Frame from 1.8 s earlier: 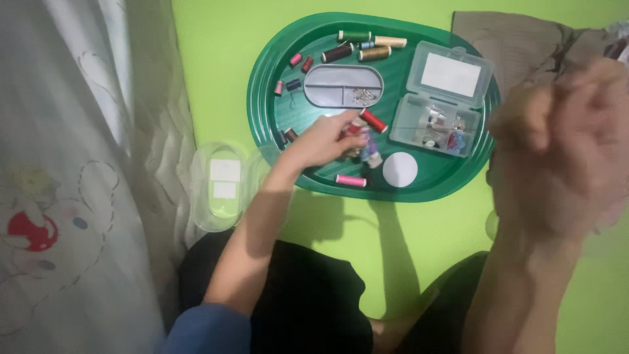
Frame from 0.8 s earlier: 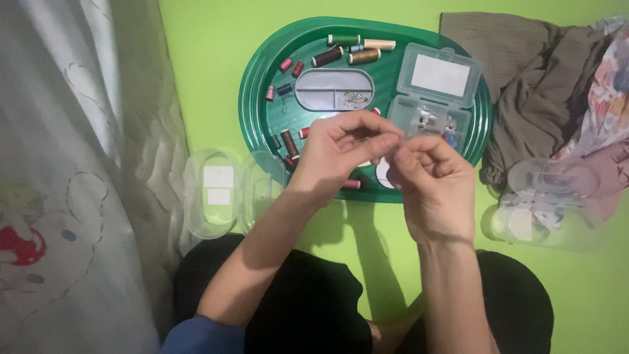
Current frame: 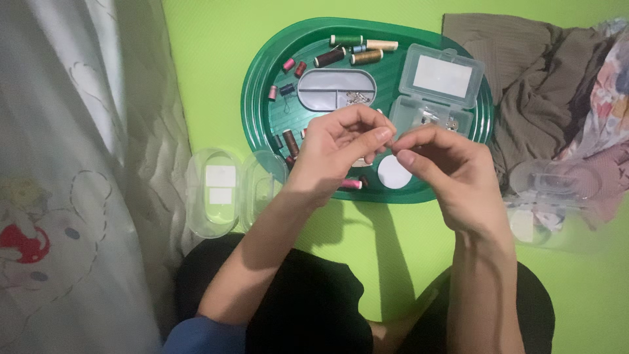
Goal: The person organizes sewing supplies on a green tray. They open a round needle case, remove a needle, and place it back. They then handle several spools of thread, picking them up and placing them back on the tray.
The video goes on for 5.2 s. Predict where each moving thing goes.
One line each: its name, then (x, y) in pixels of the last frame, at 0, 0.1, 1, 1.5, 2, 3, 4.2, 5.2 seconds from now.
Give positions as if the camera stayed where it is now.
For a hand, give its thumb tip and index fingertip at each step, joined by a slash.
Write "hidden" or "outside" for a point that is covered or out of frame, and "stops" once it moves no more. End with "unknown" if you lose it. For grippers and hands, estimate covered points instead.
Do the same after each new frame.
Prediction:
round plastic needle case: (394, 172) (394, 172) (394, 172) (394, 172) (394, 172) (394, 172) (407, 174) (440, 148)
left hand: (383, 134)/(387, 133) (383, 133)/(388, 130) (372, 121)/(375, 121) (322, 96)/(322, 97) (297, 75)/(297, 79) (370, 123)/(370, 119) (392, 176)/(412, 154) (389, 133)/(447, 117)
right hand: (401, 160)/(401, 147) (397, 164)/(400, 148) (438, 141)/(427, 143) (624, 170)/(611, 184) (506, 170)/(500, 164) (385, 134)/(388, 120) (438, 175)/(439, 174) (505, 138)/(517, 136)

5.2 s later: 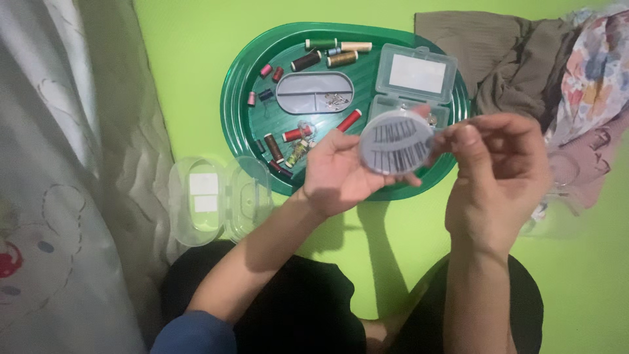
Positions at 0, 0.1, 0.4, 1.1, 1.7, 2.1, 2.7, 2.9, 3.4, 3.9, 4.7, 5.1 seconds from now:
round plastic needle case: (396, 143) (393, 133) (353, 106) (394, 139) (405, 139) (406, 137) (407, 139) (411, 141) stops
sewing needle: hidden hidden hidden (469, 151) (489, 143) (485, 141) (480, 136) (468, 137) (460, 138) hidden hidden hidden
left hand: (359, 130)/(415, 112) (358, 123)/(407, 102) (341, 97)/(366, 83) (374, 139)/(394, 117) (382, 148)/(395, 115) (387, 165)/(391, 101) (389, 173)/(391, 107) (391, 172)/(395, 101) (398, 170)/(398, 103) stops
right hand: (467, 130)/(479, 127) (473, 126)/(481, 122) (460, 138)/(461, 138) (480, 156)/(487, 156) (502, 155)/(511, 152) (503, 150)/(504, 151) (496, 144)/(505, 144) (488, 136)/(490, 141) (477, 139)/(477, 139) (468, 130)/(472, 130) (475, 133)/(478, 138) (468, 138)/(476, 135)

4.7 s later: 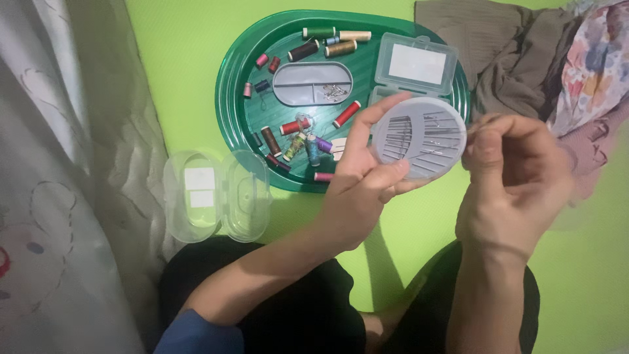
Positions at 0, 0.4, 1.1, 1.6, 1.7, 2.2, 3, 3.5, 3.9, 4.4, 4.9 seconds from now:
round plastic needle case: (420, 139) (419, 139) (423, 143) (423, 143) (421, 141) (367, 102) (366, 103) (358, 103) (366, 102) (384, 119) (376, 109)
sewing needle: hidden hidden (476, 140) (507, 148) (510, 150) hidden hidden hidden hidden (451, 109) (434, 91)
left hand: (403, 165)/(402, 97) (402, 166)/(404, 98) (405, 172)/(408, 101) (405, 171)/(411, 101) (403, 169)/(408, 100) (351, 117)/(361, 79) (349, 122)/(353, 72) (345, 121)/(347, 77) (353, 124)/(352, 72) (371, 146)/(369, 79) (366, 125)/(362, 72)
right hand: (482, 128)/(485, 133) (474, 133)/(482, 130) (489, 137)/(488, 144) (484, 132)/(486, 144) (480, 129)/(485, 141) (394, 148)/(395, 144) (372, 169)/(367, 151) (350, 173)/(345, 159) (393, 155)/(385, 136) (467, 113)/(478, 102) (456, 94)/(461, 89)

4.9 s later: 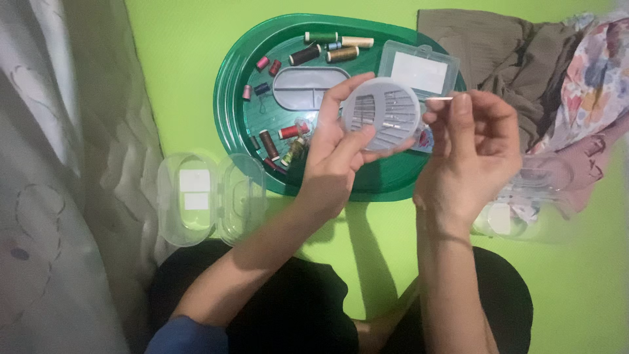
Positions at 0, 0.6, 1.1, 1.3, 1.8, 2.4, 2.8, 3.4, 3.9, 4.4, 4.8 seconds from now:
round plastic needle case: (381, 114) (387, 105) (392, 115) (397, 119) (402, 122) (403, 121) (401, 119) (410, 109) (404, 122) (410, 127) (422, 136)
sewing needle: (439, 98) (438, 91) (445, 94) (452, 98) (463, 111) (440, 112) hidden hidden hidden hidden hidden
left hand: (371, 130)/(368, 77) (388, 117)/(388, 92) (392, 128)/(393, 105) (395, 130)/(401, 106) (398, 131)/(407, 105) (402, 134)/(406, 111) (397, 130)/(398, 108) (368, 106)/(404, 92) (374, 112)/(413, 93) (380, 129)/(415, 91) (395, 167)/(426, 113)
right hand: (462, 103)/(466, 98) (456, 91)/(462, 89) (461, 95)/(473, 91) (472, 94)/(483, 95) (480, 114)/(489, 120) (457, 116)/(462, 112) (438, 123)/(439, 113) (386, 141)/(446, 78) (382, 154)/(435, 85) (385, 161)/(444, 96) (382, 179)/(460, 125)

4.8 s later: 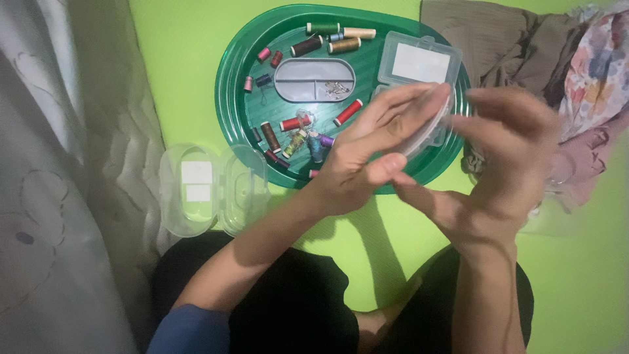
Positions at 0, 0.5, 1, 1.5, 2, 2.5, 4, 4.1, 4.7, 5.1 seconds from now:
round plastic needle case: (425, 128) (414, 128) (406, 138) (419, 138) (410, 135) (413, 132) (417, 137) (410, 144) (409, 149) (424, 138)
left hand: (397, 159)/(428, 105) (401, 165)/(415, 77) (378, 154)/(421, 106) (395, 173)/(419, 101) (416, 171)/(414, 90) (405, 157)/(417, 101) (399, 188)/(414, 96) (382, 163)/(423, 90) (372, 125)/(434, 111) (389, 143)/(435, 87)
right hand: (384, 172)/(462, 115) (389, 174)/(454, 97) (380, 176)/(437, 95) (386, 175)/(447, 96) (448, 169)/(473, 142) (454, 161)/(470, 142) (417, 188)/(443, 101) (408, 188)/(455, 102) (415, 176)/(453, 111) (387, 180)/(469, 108)

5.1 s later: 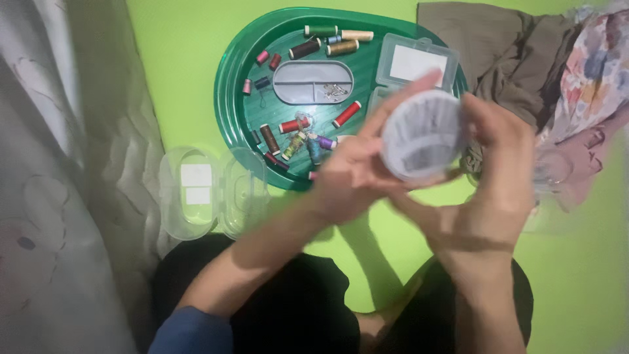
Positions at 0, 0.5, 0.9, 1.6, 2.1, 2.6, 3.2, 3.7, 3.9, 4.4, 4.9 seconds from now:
round plastic needle case: (424, 136) (415, 148) (449, 130) (448, 139) (442, 139) (430, 153) (425, 152) (432, 141) (439, 161) (402, 167) (374, 155)
left hand: (388, 142)/(434, 84) (374, 101)/(410, 102) (382, 114)/(401, 112) (435, 193)/(440, 110) (430, 188)/(441, 113) (412, 148)/(443, 105) (394, 124)/(439, 124) (397, 136)/(431, 117) (420, 161)/(447, 140) (393, 178)/(399, 156) (309, 134)/(316, 132)
right hand: (386, 179)/(469, 105) (427, 185)/(406, 101) (459, 175)/(451, 80) (433, 192)/(459, 95) (416, 189)/(460, 95) (412, 207)/(452, 111) (412, 200)/(458, 106) (407, 176)/(473, 100) (419, 189)/(463, 126) (390, 182)/(409, 155) (364, 164)/(382, 142)

